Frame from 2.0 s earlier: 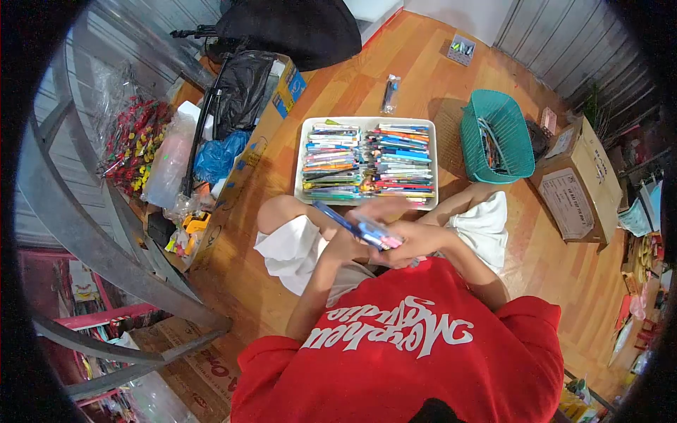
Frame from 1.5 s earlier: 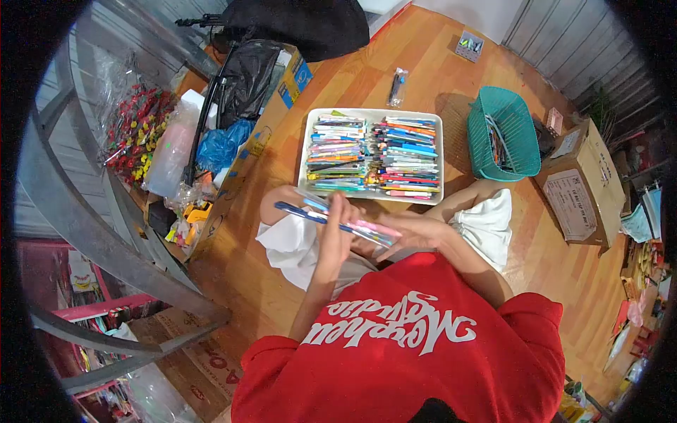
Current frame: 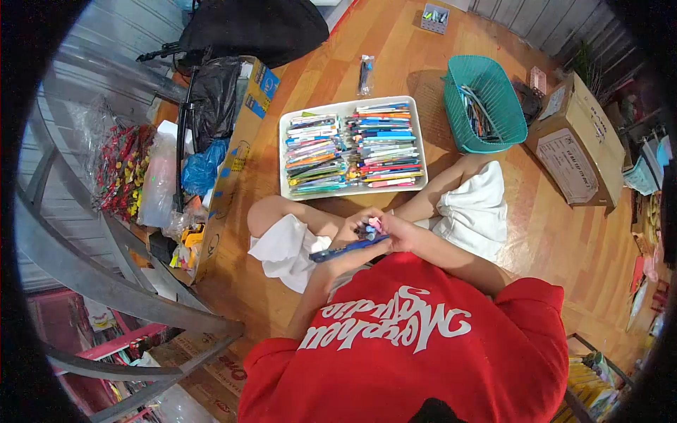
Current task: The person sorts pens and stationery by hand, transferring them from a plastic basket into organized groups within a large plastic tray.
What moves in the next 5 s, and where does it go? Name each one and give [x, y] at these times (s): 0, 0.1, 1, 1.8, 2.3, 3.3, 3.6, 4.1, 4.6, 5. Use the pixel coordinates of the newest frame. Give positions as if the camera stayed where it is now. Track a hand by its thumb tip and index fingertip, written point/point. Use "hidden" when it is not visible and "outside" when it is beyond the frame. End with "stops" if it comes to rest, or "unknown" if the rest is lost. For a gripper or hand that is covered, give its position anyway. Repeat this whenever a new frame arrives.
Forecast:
small bunch of colorful pens: [371, 227] [370, 226] [363, 190] [383, 178] [358, 209] [368, 208] [359, 208] [356, 215] [364, 206] [357, 215]
dark blue pen: [348, 249] [349, 234] [384, 203] [395, 164] [390, 168] hidden hidden hidden hidden hidden
left hand: [393, 236]/[387, 227] [393, 231]/[388, 226] [375, 184]/[376, 178] [378, 164]/[378, 160] [357, 194]/[362, 188] [367, 191]/[376, 182] [354, 195]/[362, 186] [354, 200]/[362, 191] [363, 191]/[373, 183] [356, 199]/[365, 191]
right hand: [363, 215]/[353, 218] [363, 217]/[353, 220] [389, 192]/[371, 214] [410, 168]/[409, 167] [409, 168]/[410, 160] [400, 204]/[400, 202] [422, 164]/[422, 161] [423, 163]/[424, 159] [403, 176]/[406, 174] [407, 151]/[407, 141]

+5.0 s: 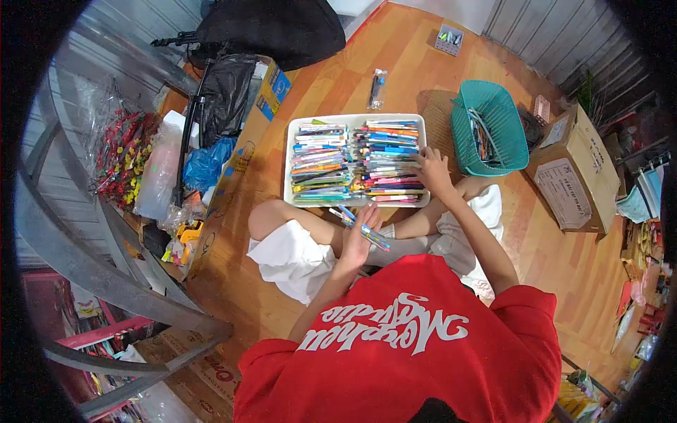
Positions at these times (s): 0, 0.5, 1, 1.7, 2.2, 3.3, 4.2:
small bunch of colorful pens: [361, 227] [374, 221] [369, 224] [365, 235] [363, 233] [360, 222] hidden
left hand: [361, 212]/[370, 204] [374, 205]/[383, 197] [368, 210]/[377, 202] [355, 219]/[362, 214] [353, 217]/[360, 214] [347, 202]/[355, 195] [360, 193]/[370, 188]
right hand: [414, 169]/[414, 159] [393, 222]/[389, 221] [388, 242]/[385, 233] [412, 146]/[412, 139] [414, 135]/[413, 134] [410, 167]/[410, 162] [401, 183]/[401, 180]

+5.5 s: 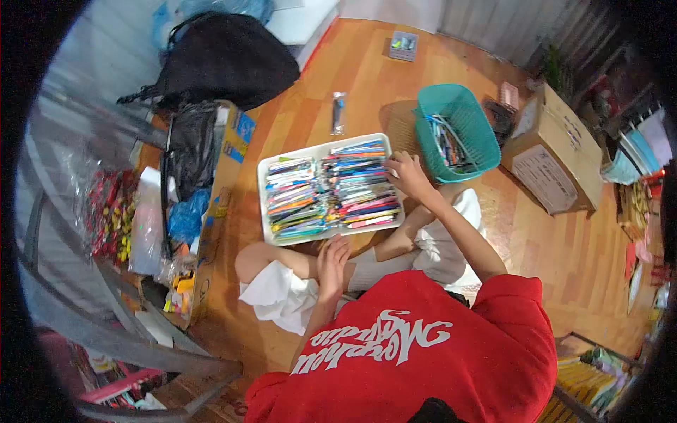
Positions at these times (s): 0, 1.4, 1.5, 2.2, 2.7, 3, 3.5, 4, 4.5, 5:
large bunch of assorted pens: [451, 143] [461, 120] [468, 118] [410, 214] [375, 258] [379, 222] [320, 256] [303, 254] [297, 237] [284, 246]
left hand: [331, 245]/[338, 237] [328, 250]/[334, 243] [329, 252]/[335, 244] [370, 239]/[390, 237] [360, 253]/[377, 247] [341, 249]/[363, 239] [338, 255]/[336, 245] [303, 229]/[307, 232] [320, 232]/[316, 233] [261, 225]/[271, 222]
right hand: [388, 174]/[388, 166] [453, 128]/[453, 128] [456, 122]/[456, 124] [386, 252]/[386, 233] [358, 283]/[360, 267] [356, 261]/[359, 253] [340, 285]/[323, 255] [340, 233]/[318, 271] [345, 235]/[322, 243] [335, 268]/[329, 259]

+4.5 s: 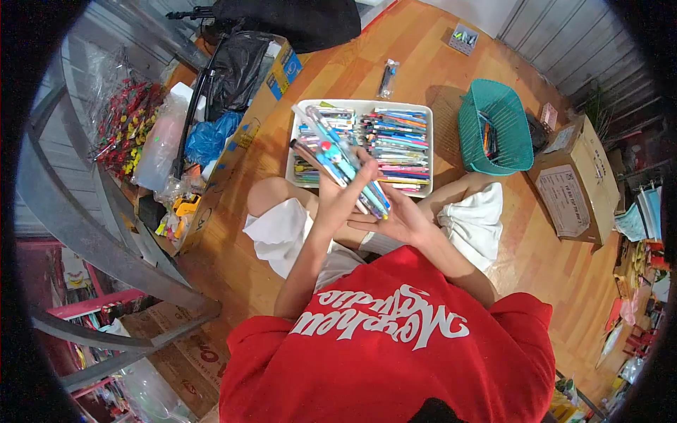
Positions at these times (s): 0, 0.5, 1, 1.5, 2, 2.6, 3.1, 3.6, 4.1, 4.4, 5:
large bunch of assorted pens: [342, 165] [326, 171] [287, 176] [281, 252] [280, 273] [302, 225] [304, 224] [301, 226] [303, 228] [303, 232] [306, 234]
left hand: [371, 163]/[366, 164] [307, 144]/[316, 145] [261, 159]/[269, 162] [268, 233]/[271, 238] [267, 257]/[273, 262] [291, 204]/[300, 210] [290, 207]/[303, 211] [287, 207]/[293, 210] [293, 209]/[302, 215] [293, 214]/[302, 219] [302, 216]/[311, 221]
right hand: [385, 181]/[357, 185] [373, 207]/[374, 193] [475, 160]/[479, 156] [394, 263]/[381, 257] [371, 265]/[371, 261] [379, 242]/[375, 235] [376, 233]/[369, 228] [379, 240]/[372, 235] [374, 244]/[372, 236] [375, 239]/[374, 230] [373, 238]/[368, 232]

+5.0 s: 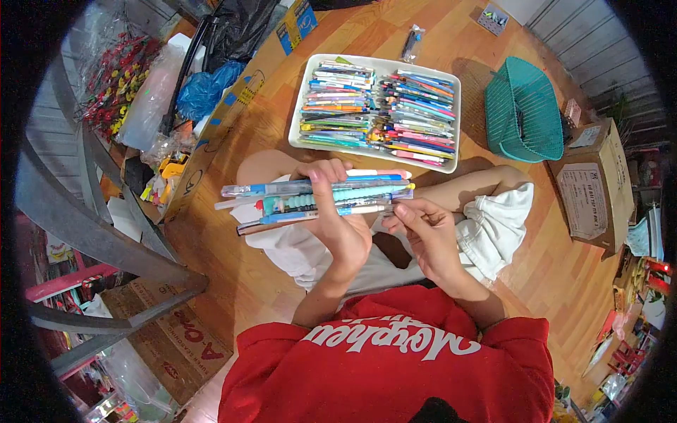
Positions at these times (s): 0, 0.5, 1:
clear pen cap: [388, 209] [385, 211] [374, 204]
left hand: [313, 172]/[324, 181] [324, 174]/[331, 179] [301, 162]/[310, 171]
right hand: [403, 212]/[396, 204] [400, 210]/[396, 209] [399, 201]/[381, 206]

